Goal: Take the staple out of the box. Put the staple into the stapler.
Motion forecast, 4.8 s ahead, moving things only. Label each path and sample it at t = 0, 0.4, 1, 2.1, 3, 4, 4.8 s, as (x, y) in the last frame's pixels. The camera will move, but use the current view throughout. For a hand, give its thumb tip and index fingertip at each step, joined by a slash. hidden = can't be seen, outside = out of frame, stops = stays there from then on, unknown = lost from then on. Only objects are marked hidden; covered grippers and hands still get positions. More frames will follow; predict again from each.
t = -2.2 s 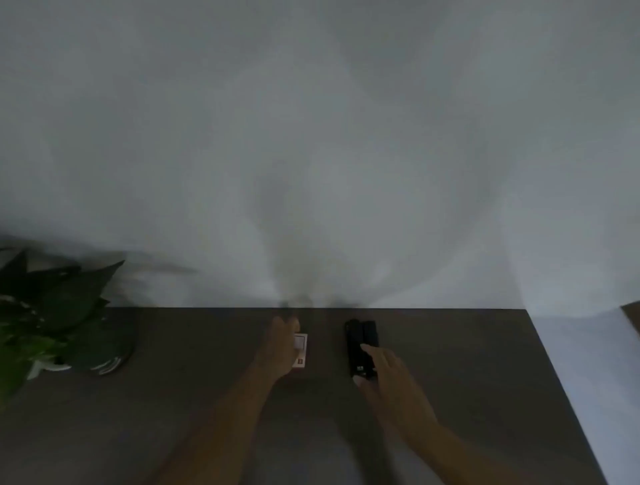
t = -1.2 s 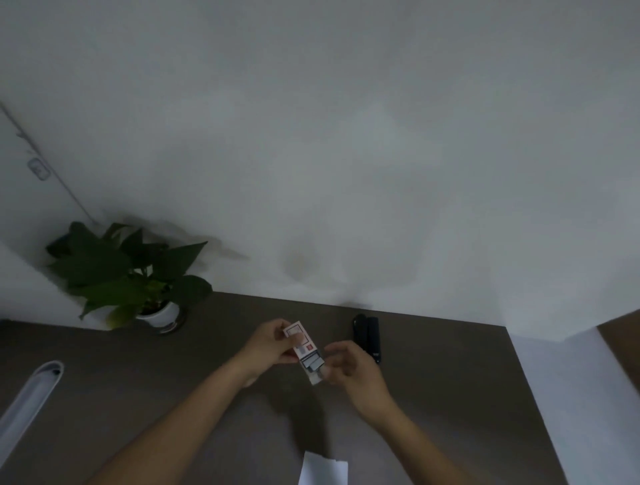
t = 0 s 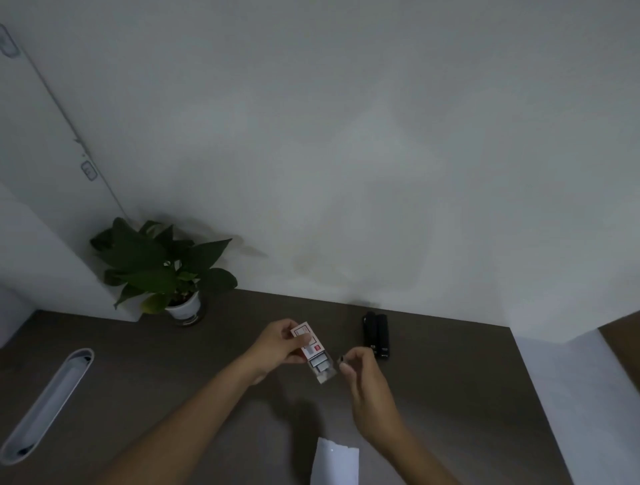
small red and white staple box: (312, 349) (315, 339) (321, 330) (319, 320) stops
black stapler with rounded end: (369, 331) (369, 331) (369, 331) (369, 331) (369, 324) (338, 362) (344, 349)
silver strip of staples: (341, 360) (330, 395) (327, 387) (347, 396) (343, 401) stops
left hand: (309, 337)/(307, 338) (310, 329)/(308, 330) (324, 326)/(320, 310) (317, 321)/(320, 310) (315, 325)/(310, 316) (331, 362)/(330, 353) (308, 337)/(314, 333)
right hand: (343, 368)/(341, 369) (335, 393)/(329, 358) (333, 393)/(327, 354) (337, 404)/(349, 394) (362, 317)/(378, 313) (344, 362)/(336, 348) (389, 347)/(394, 335)

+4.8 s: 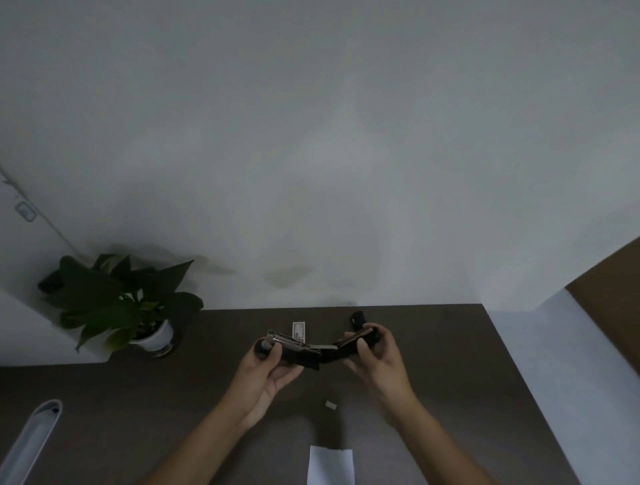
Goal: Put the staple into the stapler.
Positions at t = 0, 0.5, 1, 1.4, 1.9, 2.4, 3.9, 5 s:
black stapler with rounded end: (318, 352) (282, 350) (272, 355) (276, 360) (299, 355) (298, 353) (299, 358) (330, 339)
silver strip of staples: (331, 405) (331, 405) (331, 402) (331, 400) (342, 342) (310, 350) (307, 356) hidden
left hand: (279, 347)/(285, 341) (247, 350)/(253, 344) (237, 352)/(243, 346) (241, 354)/(246, 350) (285, 358)/(283, 347) (297, 362)/(298, 348) (301, 366)/(301, 353) (281, 343)/(292, 331)
right hand: (359, 343)/(363, 330) (330, 387)/(331, 358) (328, 406)/(321, 391) (335, 401)/(342, 405) (342, 345)/(342, 344) (316, 355)/(312, 351) (315, 357)/(310, 353) (365, 335)/(367, 322)

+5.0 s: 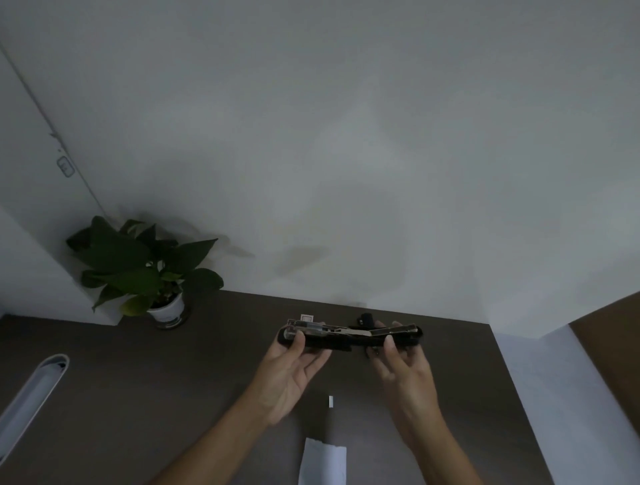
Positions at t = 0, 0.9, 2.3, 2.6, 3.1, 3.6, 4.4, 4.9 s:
black stapler with rounded end: (349, 337) (333, 360) (337, 335) stops
black stapler with squared end: (367, 324) (367, 324) (360, 323) (335, 364) (323, 395) (323, 358) (281, 361) (286, 358)
short silver strip of staples: (331, 402) (331, 402) (331, 402) (331, 402) (331, 402) (331, 402) (330, 398) (330, 388)
left hand: (304, 334)/(313, 323) (305, 323)/(341, 333) (303, 345)/(304, 343) (333, 357)/(335, 346) (300, 382)/(299, 376) (273, 348)/(281, 343) (237, 356)/(242, 352) (247, 355)/(251, 349)
right hand: (388, 338)/(389, 326) (333, 360)/(341, 322) (361, 335)/(366, 311) (336, 376)/(338, 343) (338, 398)/(343, 369) (358, 365)/(367, 354) (320, 400)/(330, 396) (347, 402)/(345, 407)

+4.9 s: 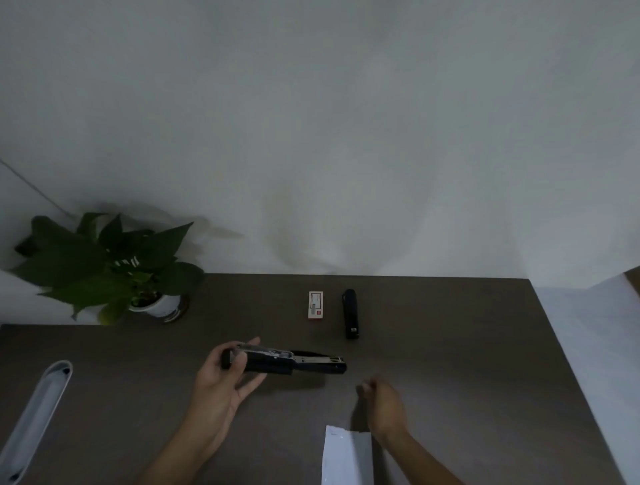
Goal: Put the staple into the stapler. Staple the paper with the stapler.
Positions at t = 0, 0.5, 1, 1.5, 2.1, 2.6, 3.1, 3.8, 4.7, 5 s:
black stapler with squared end: (285, 361) (317, 390) (323, 415) (324, 429) (331, 429) (330, 417) (383, 417) (358, 437) (417, 467) (411, 462)
short silver strip of staples: (345, 381) (339, 380) (342, 410) (344, 422) (345, 424) (346, 416) hidden hidden hidden hidden
white sheet of paper: (347, 459) (347, 459) (347, 459) (347, 459) (347, 459) (347, 459) (347, 459) (347, 459) (347, 459) (350, 476)
left hand: (242, 357)/(246, 350) (309, 389)/(308, 379) (323, 416)/(321, 406) (324, 430)/(325, 423) (329, 431)/(331, 419) (334, 423)/(331, 407) (303, 406)/(314, 374) (340, 403)/(349, 374) (331, 444)/(318, 460) (348, 468)/(315, 457)
right hand: (368, 387)/(366, 391) (347, 386)/(344, 387) (347, 415)/(347, 415) (353, 423)/(349, 430) (355, 422)/(352, 429) (360, 414)/(357, 410) (468, 416)/(502, 375) (374, 451)/(359, 397) (426, 482)/(429, 462) (423, 477)/(422, 455)

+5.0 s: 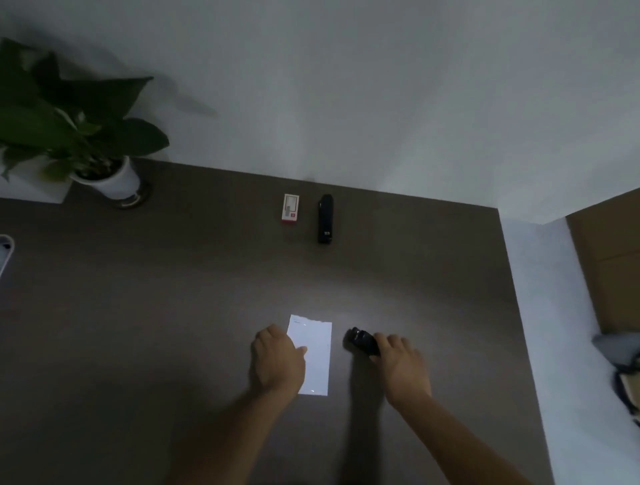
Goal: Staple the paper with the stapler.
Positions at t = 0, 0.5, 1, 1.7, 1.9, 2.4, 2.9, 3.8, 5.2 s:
black stapler with squared end: (366, 343) (359, 339) (350, 333) (348, 334) (348, 335) (354, 335) (348, 332) (344, 333) (354, 213)
white sheet of paper: (309, 356) (307, 353) (317, 355) (323, 353) (322, 352) (324, 352) (323, 351) (322, 352) (294, 326)
left hand: (309, 346)/(279, 336) (290, 342)/(287, 343) (309, 339)/(304, 340) (317, 338)/(311, 341) (317, 339)/(310, 343) (318, 340)/(310, 345) (319, 339)/(310, 343) (319, 340)/(308, 346) (285, 318)/(276, 329)
right hand: (374, 354)/(376, 339) (372, 320)/(374, 317) (346, 300)/(352, 286) (345, 302)/(348, 287) (345, 303)/(351, 287) (357, 302)/(357, 287) (349, 299)/(348, 286) (347, 307)/(346, 290) (317, 224)/(332, 196)

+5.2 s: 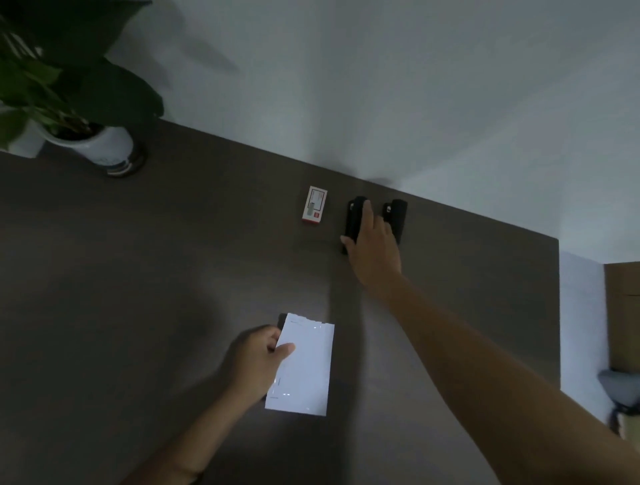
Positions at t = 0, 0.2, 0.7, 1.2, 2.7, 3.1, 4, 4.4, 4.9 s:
black stapler with rounded end: (354, 222) (350, 239) (372, 350) (363, 348) (363, 345) (358, 349) (353, 346) (370, 352) (352, 225)
white sheet of paper: (302, 365) (299, 363) (317, 370) (319, 374) (320, 374) (319, 374) (320, 374) (319, 375) (278, 376)
left hand: (290, 344)/(279, 355) (288, 343)/(279, 352) (306, 349)/(297, 359) (311, 351)/(300, 361) (313, 351)/(301, 361) (313, 350)/(300, 361) (313, 351)/(299, 363) (310, 354)/(298, 363) (265, 356)/(255, 365)
right hand: (346, 234)/(370, 202) (359, 266)/(369, 222) (391, 378)/(380, 334) (365, 306)/(365, 294) (378, 312)/(373, 290) (363, 311)/(360, 290) (358, 310)/(356, 294) (376, 371)/(379, 349) (343, 229)/(360, 235)

